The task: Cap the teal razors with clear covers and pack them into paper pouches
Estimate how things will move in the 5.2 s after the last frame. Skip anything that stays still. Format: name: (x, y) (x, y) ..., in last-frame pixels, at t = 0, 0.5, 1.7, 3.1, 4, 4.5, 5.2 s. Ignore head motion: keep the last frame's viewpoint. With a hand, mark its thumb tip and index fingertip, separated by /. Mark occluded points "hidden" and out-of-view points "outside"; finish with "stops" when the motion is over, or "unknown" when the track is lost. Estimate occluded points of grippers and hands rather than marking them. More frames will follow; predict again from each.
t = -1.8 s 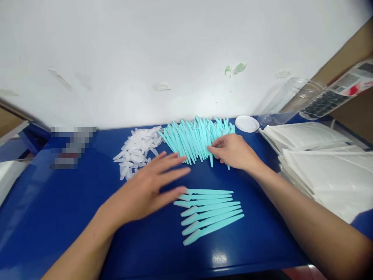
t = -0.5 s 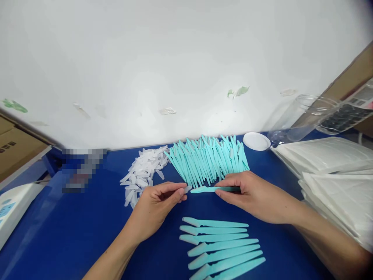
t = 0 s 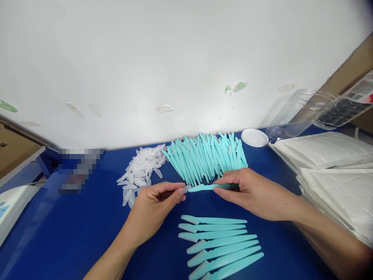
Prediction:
teal razor: (212, 187) (219, 208) (217, 235) stops
clear razor cover: (186, 188) (193, 211) (193, 237) stops
clear razor cover: hidden hidden hidden (168, 181) (176, 186) (171, 181) (179, 188)
left hand: (185, 191)/(185, 186) (194, 212)/(196, 215) (154, 187)/(155, 183) (169, 188)/(170, 175) (180, 185)/(170, 187) (166, 184)/(167, 177) (173, 188)/(172, 197)
right hand: (215, 189)/(228, 202) (214, 211)/(214, 218) (214, 168)/(222, 169) (227, 201)/(228, 202) (225, 206)/(223, 207) (228, 198)/(225, 199) (229, 205)/(226, 204)

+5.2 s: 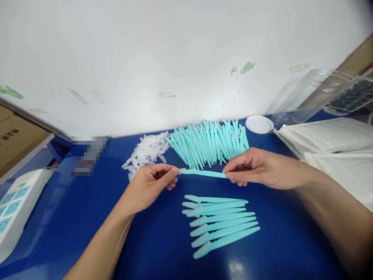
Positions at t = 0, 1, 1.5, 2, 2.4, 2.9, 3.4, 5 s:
teal razor: (209, 173) (214, 209) (215, 205) (218, 207) hidden hidden hidden hidden
capped teal razor: (216, 200) (216, 200) (216, 200) (216, 200) (216, 200) (163, 172) hidden hidden
white paper pouch: (346, 173) (346, 173) (317, 184) (291, 194) (278, 178) (233, 163) (262, 175) (232, 191)
clear razor cover: (182, 171) (189, 205) (190, 199) (157, 195) hidden hidden hidden hidden
left hand: (176, 170)/(175, 179) (195, 213)/(195, 205) (192, 201)/(188, 203) (163, 199)/(166, 191) (182, 206)/(197, 185) (149, 198)/(155, 194) unknown

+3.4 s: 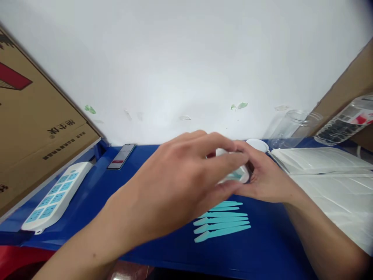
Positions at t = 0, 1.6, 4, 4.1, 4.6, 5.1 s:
teal razor: (216, 207) (216, 207) (216, 207) (216, 207) (184, 187) hidden
capped teal razor: (213, 205) (213, 205) (229, 171) hidden hidden hidden
white paper pouch: (238, 166) (223, 178) (229, 173) (230, 170) (226, 167) (230, 167)
clear razor cover: (198, 208) (198, 208) (198, 208) (198, 208) (162, 185) hidden
left hand: (228, 173)/(235, 162) (188, 188)/(201, 174) (201, 193)/(205, 189) (208, 178)/(216, 172) (175, 194)/(177, 194) (203, 179)/(219, 165)
right hand: (226, 181)/(219, 149) (226, 192)/(212, 160) (231, 190)/(216, 158) (232, 186)/(221, 155) stops

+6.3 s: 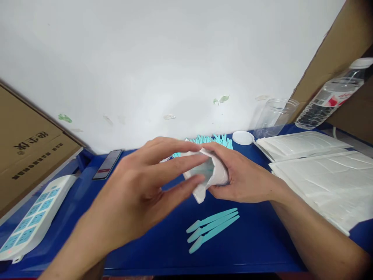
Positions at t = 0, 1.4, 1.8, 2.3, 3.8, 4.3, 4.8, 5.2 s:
capped teal razor: (214, 224) (214, 224) (210, 217) (193, 169) hidden hidden hidden hidden
white paper pouch: (210, 171) (208, 169) (210, 170) (209, 174) (248, 157) (269, 149) (288, 142) (288, 142)
left hand: (184, 179)/(194, 165) (189, 207)/(194, 191) (187, 215)/(193, 214) (151, 205)/(151, 183) (79, 194)/(112, 140) (157, 184)/(153, 163) (145, 197)/(148, 191) (147, 199)/(152, 195)
right hand: (213, 185)/(195, 155) (218, 185)/(199, 154) (217, 182)/(199, 151) (210, 184)/(191, 156) (215, 177)/(199, 143) unknown

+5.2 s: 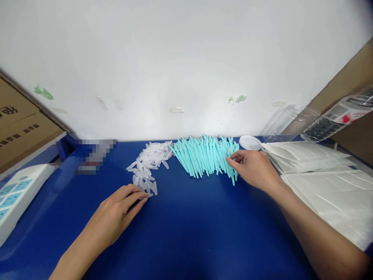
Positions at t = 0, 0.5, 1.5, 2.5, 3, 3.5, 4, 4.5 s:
teal razor: hidden hidden (230, 167) (214, 186) (211, 184) (213, 184) (213, 185) (213, 209)
clear razor cover: (148, 195) (184, 184) (192, 180) (179, 175) (185, 181) (193, 183) (198, 189) (198, 212)
left hand: (145, 202)/(150, 196) (180, 187)/(181, 189) (189, 178)/(190, 184) (176, 174)/(181, 174) (183, 182)/(187, 180) (190, 185)/(192, 183) (196, 190)/(197, 189) (202, 208)/(202, 216)
right hand: (227, 158)/(229, 162) (227, 162)/(232, 166) (227, 160)/(227, 164) (218, 191)/(222, 196) (212, 189)/(219, 200) (213, 188)/(225, 198) (213, 190)/(223, 201) (210, 211)/(217, 219)

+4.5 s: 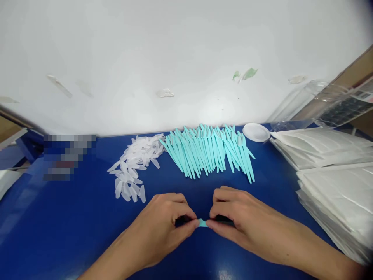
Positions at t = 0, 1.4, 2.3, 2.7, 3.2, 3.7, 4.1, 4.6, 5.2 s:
teal razor: (214, 223) (216, 234) stops
teal razor: hidden (207, 179) (213, 189) (213, 183) (216, 193) (214, 219) (217, 223) (214, 225) (214, 225)
teal razor: hidden hidden hidden hidden hidden hidden hidden (223, 152) (209, 190)
clear razor cover: (195, 223) (192, 230) stops
clear razor cover: hidden (133, 195) (181, 184) (184, 182) (195, 193) (196, 219) (193, 225) (189, 234) (189, 234)
clear razor cover: hidden hidden hidden hidden hidden hidden hidden (156, 171) (172, 185)
left hand: (200, 221)/(199, 230) (135, 200)/(148, 189) (179, 183)/(180, 185) (182, 187)/(187, 190) (189, 197)/(199, 196) (192, 233)/(200, 229) (206, 248)/(203, 242) (153, 173)/(159, 171) (168, 186)/(176, 183)
right hand: (211, 225)/(218, 233) (205, 183)/(200, 178) (211, 192)/(207, 196) (212, 184)/(211, 193) (211, 195)/(208, 202) (215, 227)/(211, 231) (219, 154)/(222, 157) (220, 146)/(221, 153) (213, 193)/(228, 205)

